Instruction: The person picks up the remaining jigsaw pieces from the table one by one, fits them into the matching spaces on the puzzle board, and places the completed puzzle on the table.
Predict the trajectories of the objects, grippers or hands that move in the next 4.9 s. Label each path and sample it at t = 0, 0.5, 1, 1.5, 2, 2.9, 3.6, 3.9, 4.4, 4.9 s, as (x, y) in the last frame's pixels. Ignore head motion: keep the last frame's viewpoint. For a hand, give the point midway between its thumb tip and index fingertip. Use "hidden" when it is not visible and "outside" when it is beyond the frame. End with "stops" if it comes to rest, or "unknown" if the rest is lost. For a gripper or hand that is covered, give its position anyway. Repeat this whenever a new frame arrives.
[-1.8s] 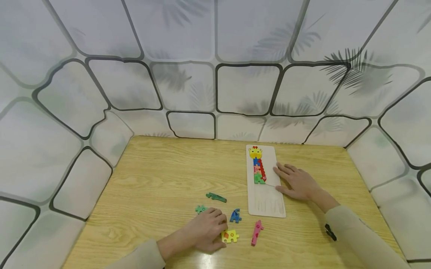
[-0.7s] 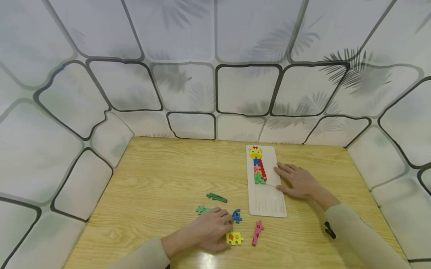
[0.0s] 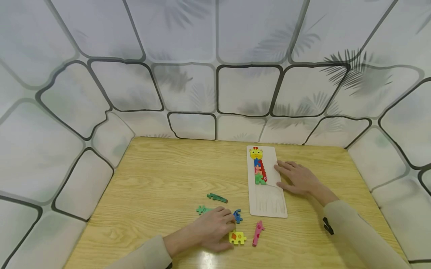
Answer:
yellow jigsaw piece with orange spots: (237, 238) (241, 232) (247, 222) (251, 216) (254, 209) (258, 197) (260, 194) (261, 192) (263, 191) (263, 190)
left hand: (233, 238) (238, 231) (243, 222) (247, 215) (251, 208) (254, 197) (256, 193) (258, 192) (261, 190) (261, 189)

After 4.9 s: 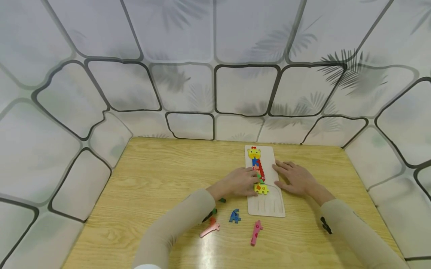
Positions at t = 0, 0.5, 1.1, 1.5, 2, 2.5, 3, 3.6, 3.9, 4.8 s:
left hand: (259, 189) (259, 188) (259, 187) (259, 186) (259, 187) (258, 187) (257, 187) (257, 188) (256, 190) (245, 201)

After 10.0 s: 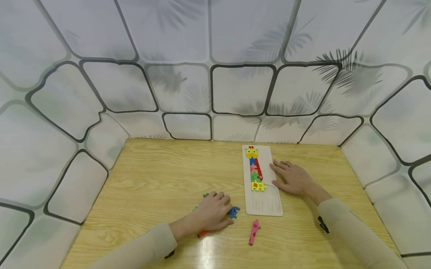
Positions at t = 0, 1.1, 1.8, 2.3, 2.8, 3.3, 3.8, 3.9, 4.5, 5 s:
blue curved jigsaw piece: (233, 212) (235, 211) (238, 207) (243, 203) (248, 202) (253, 202) (260, 199) (261, 198) (263, 194) (265, 191)
left hand: (231, 214) (233, 211) (236, 207) (241, 203) (247, 201) (252, 201) (259, 199) (259, 199) (261, 193) (262, 190)

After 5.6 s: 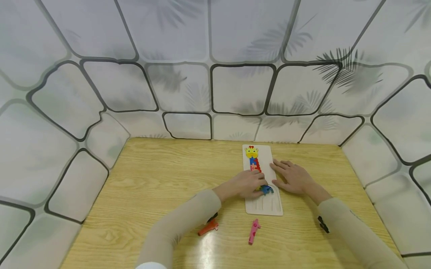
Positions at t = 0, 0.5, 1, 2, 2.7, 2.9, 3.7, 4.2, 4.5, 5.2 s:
left hand: (265, 189) (267, 189) (268, 189) (268, 188) (267, 188) (267, 189) (267, 189) (265, 190) (263, 191) (258, 195)

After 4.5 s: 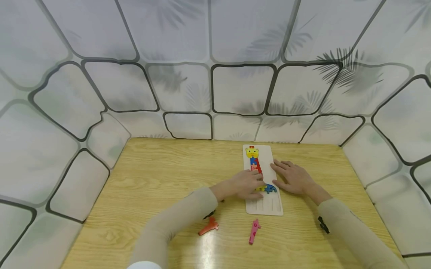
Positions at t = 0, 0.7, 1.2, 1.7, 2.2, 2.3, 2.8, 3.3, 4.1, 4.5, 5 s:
left hand: (264, 191) (259, 195) (257, 201) (256, 210) (255, 216) (255, 218) (256, 226) (256, 229) stops

